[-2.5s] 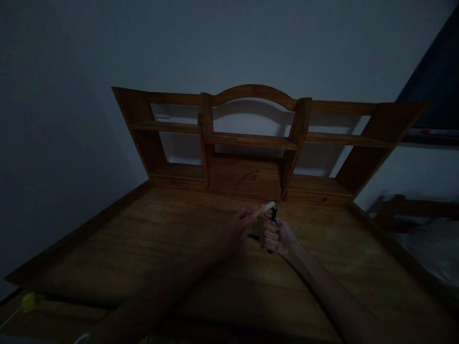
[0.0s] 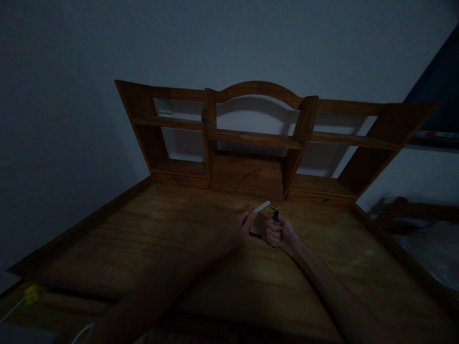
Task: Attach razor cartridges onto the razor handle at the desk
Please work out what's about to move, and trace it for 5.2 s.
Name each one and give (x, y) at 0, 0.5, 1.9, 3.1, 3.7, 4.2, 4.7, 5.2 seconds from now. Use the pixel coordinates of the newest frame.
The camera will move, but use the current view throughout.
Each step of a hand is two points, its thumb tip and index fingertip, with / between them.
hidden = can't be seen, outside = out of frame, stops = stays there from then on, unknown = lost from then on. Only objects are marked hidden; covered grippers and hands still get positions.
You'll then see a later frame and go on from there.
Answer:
white and black toothbrush: (256, 211) (260, 215) (266, 220) (256, 211) (261, 219) (260, 218) (257, 215) (260, 221)
right hand: (270, 214)/(279, 229) (270, 219)/(272, 227) (287, 212)/(282, 221) stops

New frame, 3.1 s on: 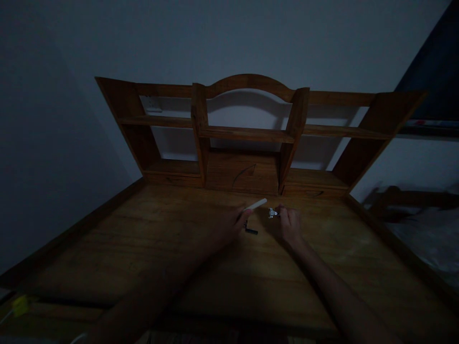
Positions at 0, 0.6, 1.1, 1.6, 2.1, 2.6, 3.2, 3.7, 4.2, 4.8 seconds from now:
white and black toothbrush: (251, 207) (255, 215) (254, 214) (252, 212) (255, 217) (254, 213) (255, 217) (258, 218) (254, 213) (254, 214)

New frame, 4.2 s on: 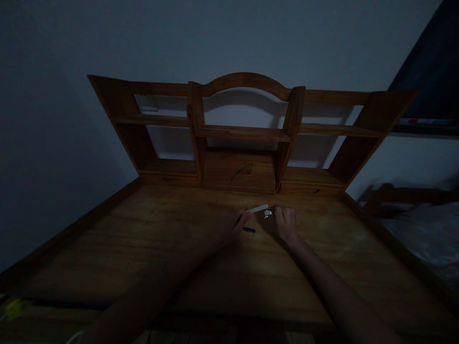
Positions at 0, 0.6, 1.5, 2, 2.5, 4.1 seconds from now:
white and black toothbrush: (252, 211) (252, 213) (254, 216) (255, 212) (250, 206) (244, 201)
left hand: (249, 216)/(250, 217) (249, 216)/(249, 217) (250, 218)/(250, 218) (251, 217)/(252, 221) (247, 211)/(247, 216) (243, 207)/(244, 216)
right hand: (275, 207)/(270, 218) (275, 205)/(270, 218) (275, 206)/(271, 217) (276, 205)/(271, 217) (267, 214)/(274, 214) (260, 225)/(260, 220)

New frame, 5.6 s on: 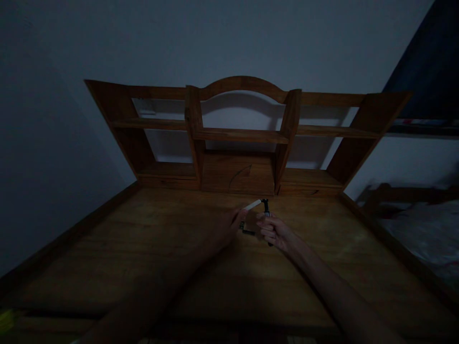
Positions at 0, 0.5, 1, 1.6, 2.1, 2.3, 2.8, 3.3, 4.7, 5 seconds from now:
left hand: (245, 212)/(249, 214) (241, 209)/(245, 214) (243, 210)/(245, 219) (243, 210)/(247, 216) (242, 210)/(245, 218) (243, 210)/(245, 219) (241, 209)/(243, 221) (243, 208)/(242, 228) stops
right hand: (259, 224)/(259, 220) (259, 225)/(259, 220) (257, 227)/(257, 222) (257, 227)/(257, 223) (257, 227)/(257, 222) (257, 226)/(259, 223) (253, 225)/(263, 226) (265, 214)/(264, 217) (269, 213)/(267, 210) (270, 212)/(267, 208)

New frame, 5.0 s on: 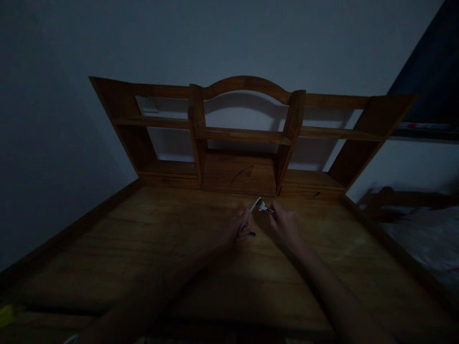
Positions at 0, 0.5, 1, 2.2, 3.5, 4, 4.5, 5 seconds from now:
white and black toothbrush: (251, 210) (250, 210) (252, 210) hidden (251, 209) (241, 215) (231, 221) (221, 227)
black and silver razor handle: (270, 211) (269, 216) (270, 216) (270, 216) (272, 215) (278, 206) (284, 202) (283, 202)
black razor cartridge: (251, 234) (251, 234) (251, 234) (251, 234) (251, 234) (251, 234) (251, 234) (256, 223)
right hand: (271, 213)/(269, 209) (260, 219)/(268, 224) (260, 222)/(268, 225) (259, 224)/(268, 226) (259, 221)/(268, 224) (267, 213)/(275, 215) (273, 209)/(280, 211) (272, 206)/(279, 212)

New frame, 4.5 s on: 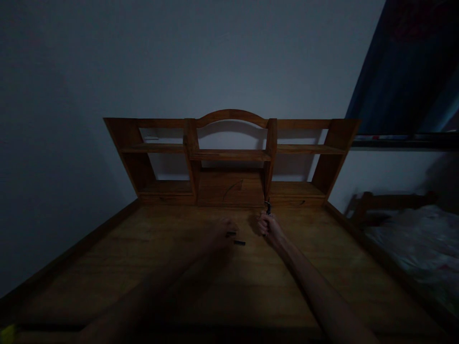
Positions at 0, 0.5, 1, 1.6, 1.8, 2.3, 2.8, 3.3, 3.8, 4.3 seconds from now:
black and silver razor handle: (268, 211) (268, 211) (247, 225) stops
black razor cartridge: (240, 243) (244, 232) (236, 221) (235, 223) stops
left hand: (235, 236)/(237, 233) (243, 233)/(246, 230) (237, 224)/(237, 220) stops
right hand: (259, 218)/(267, 220) (259, 216)/(265, 221) (247, 224)/(245, 232) (243, 229)/(243, 234) (243, 228)/(244, 233) (243, 227)/(245, 233) (244, 227)/(247, 235) stops

